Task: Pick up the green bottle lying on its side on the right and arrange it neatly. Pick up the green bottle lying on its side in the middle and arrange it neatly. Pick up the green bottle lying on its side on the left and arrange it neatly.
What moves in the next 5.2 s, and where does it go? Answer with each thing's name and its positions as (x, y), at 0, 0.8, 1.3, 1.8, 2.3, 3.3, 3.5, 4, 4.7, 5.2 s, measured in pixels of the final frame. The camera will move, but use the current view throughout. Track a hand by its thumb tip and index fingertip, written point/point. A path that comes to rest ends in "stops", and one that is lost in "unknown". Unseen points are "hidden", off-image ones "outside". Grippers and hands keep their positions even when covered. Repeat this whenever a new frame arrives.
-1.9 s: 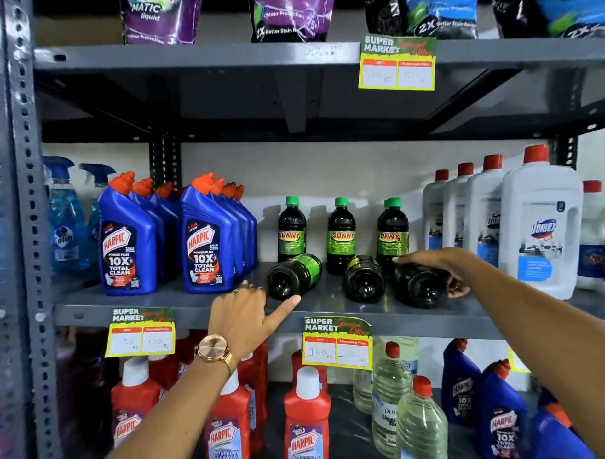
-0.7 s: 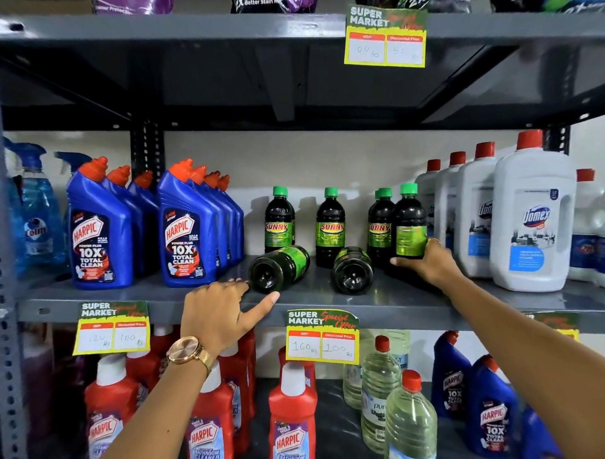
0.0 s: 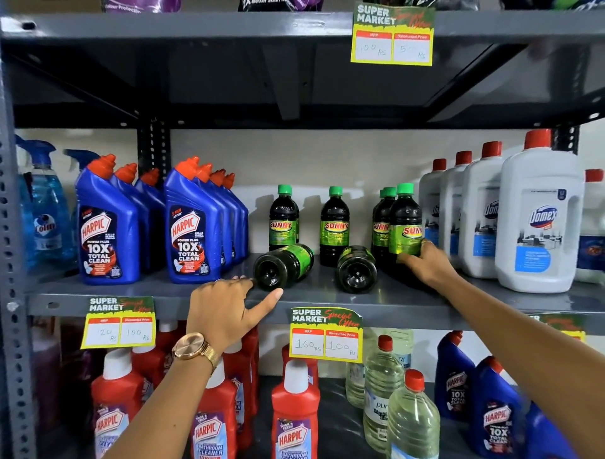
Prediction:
dark Sunny bottle with green cap: (356, 269) (356, 269) (355, 248) (345, 233) (342, 231) (338, 232) stops
dark Sunny bottle with green cap: (284, 266) (284, 266) (284, 266) (284, 266) (284, 266) (284, 266) (284, 266) (284, 266) (283, 240) (277, 230)
left hand: (279, 290)/(247, 305) (277, 288)/(248, 305) (278, 288)/(245, 307) (277, 286)/(242, 310) (277, 286)/(243, 311) (276, 285)/(249, 305) (276, 284)/(247, 306) (251, 290)/(250, 285) (253, 283)/(239, 294) (254, 286)/(237, 296)
right hand: (396, 257)/(405, 255) (362, 218)/(387, 255) (337, 238)/(360, 257) (315, 244)/(369, 234) (323, 255)/(345, 251) (322, 265)/(351, 247) (322, 265)/(355, 245) (292, 225)/(315, 247) (273, 233)/(295, 250) (258, 241)/(294, 234)

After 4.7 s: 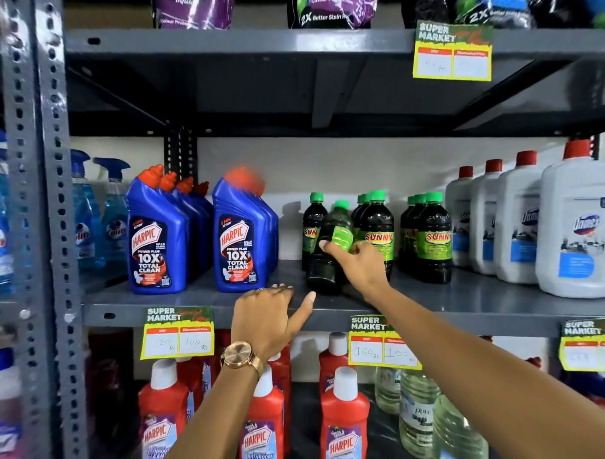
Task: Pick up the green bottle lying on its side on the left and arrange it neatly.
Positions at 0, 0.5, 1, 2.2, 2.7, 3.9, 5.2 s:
dark Sunny bottle with green cap: (331, 249) (315, 238) (318, 237) (317, 237) (318, 238) (319, 237) (331, 237)
left hand: (311, 292)/(290, 303) (310, 295)/(287, 305) (309, 297)/(288, 307) (311, 294)/(290, 304) (329, 275)/(298, 249) (334, 275)/(308, 261) (430, 294)/(421, 292)
right hand: (322, 242)/(344, 259) (299, 249)/(331, 242) (303, 261)/(321, 256) (296, 265)/(322, 257) (362, 279)/(391, 267) (362, 269)/(384, 254) (414, 270)/(446, 255)

